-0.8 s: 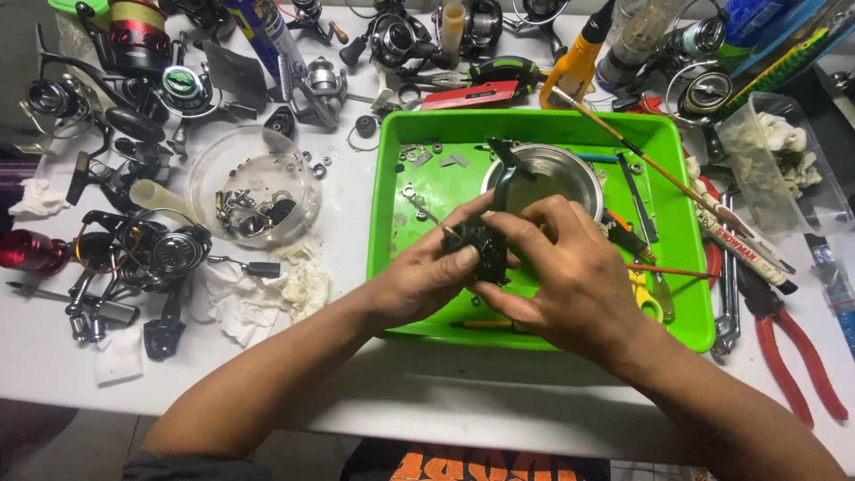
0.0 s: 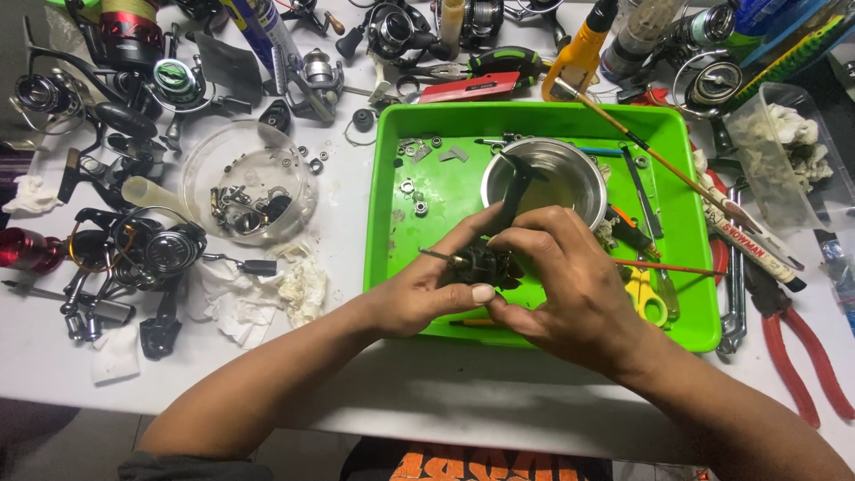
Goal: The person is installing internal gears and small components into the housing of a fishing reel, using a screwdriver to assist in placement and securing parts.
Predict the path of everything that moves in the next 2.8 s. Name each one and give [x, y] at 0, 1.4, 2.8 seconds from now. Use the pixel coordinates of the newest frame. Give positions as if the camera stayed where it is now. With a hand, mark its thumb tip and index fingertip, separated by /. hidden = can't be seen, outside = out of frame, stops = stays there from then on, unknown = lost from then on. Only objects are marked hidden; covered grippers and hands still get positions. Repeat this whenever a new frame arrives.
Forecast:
right hand: [484, 284]/[499, 241] [478, 300]/[503, 240] [501, 280]/[492, 228]

